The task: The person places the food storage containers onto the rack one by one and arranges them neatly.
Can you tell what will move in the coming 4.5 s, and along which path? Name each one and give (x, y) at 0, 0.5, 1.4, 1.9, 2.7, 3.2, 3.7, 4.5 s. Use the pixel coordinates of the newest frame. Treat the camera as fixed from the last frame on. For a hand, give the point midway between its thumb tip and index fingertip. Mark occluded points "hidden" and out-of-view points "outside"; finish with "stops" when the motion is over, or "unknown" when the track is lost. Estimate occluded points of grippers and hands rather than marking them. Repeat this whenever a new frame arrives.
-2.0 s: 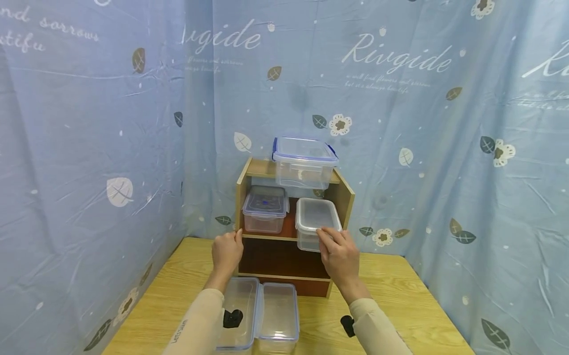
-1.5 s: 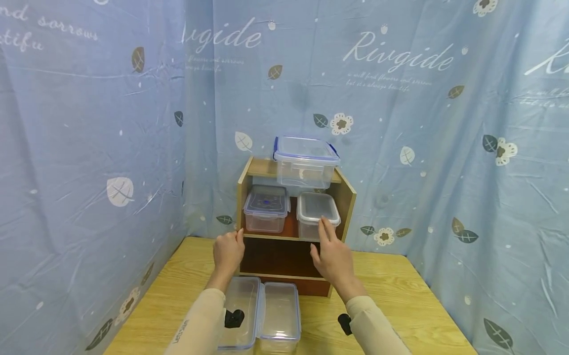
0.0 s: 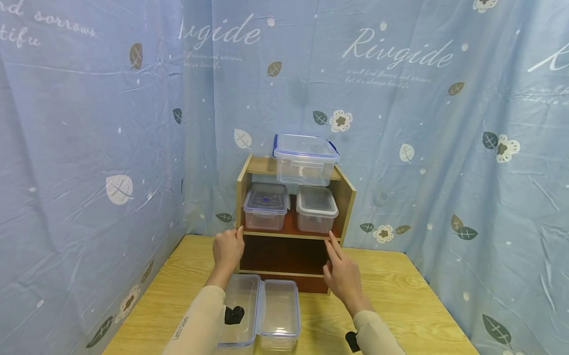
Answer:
small narrow clear container with blue-rimmed lid: (279, 315) (279, 315) (279, 315) (281, 313) (288, 311) (291, 307) (296, 303) (296, 280)
right hand: (329, 253) (311, 283) (296, 310) (298, 317) (307, 313) (305, 306) (312, 299) (315, 283)

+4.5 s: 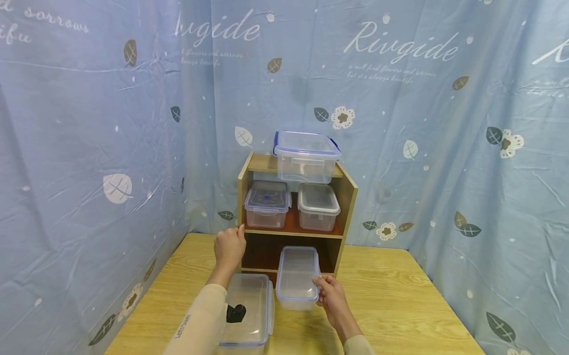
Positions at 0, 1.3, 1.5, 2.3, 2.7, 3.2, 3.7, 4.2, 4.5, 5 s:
small narrow clear container with blue-rimmed lid: (298, 279) (287, 258) (283, 258) (264, 254) stops
right hand: (317, 282) (297, 270) (291, 271) (275, 267) (273, 265) (281, 267) (274, 294) (271, 305) (267, 314) (265, 321)

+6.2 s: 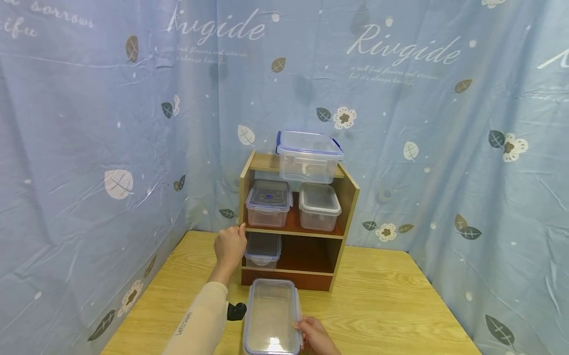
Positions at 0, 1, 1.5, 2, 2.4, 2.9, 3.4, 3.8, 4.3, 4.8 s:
large long clear container with blue-rimmed lid: (273, 319) (293, 313) (301, 305) (302, 297) (306, 289) (308, 274) (309, 266) (307, 263) stops
right hand: (294, 328) (316, 317) (322, 309) (323, 300) (327, 293) (329, 278) (335, 270) (338, 267) (310, 286) (301, 289)

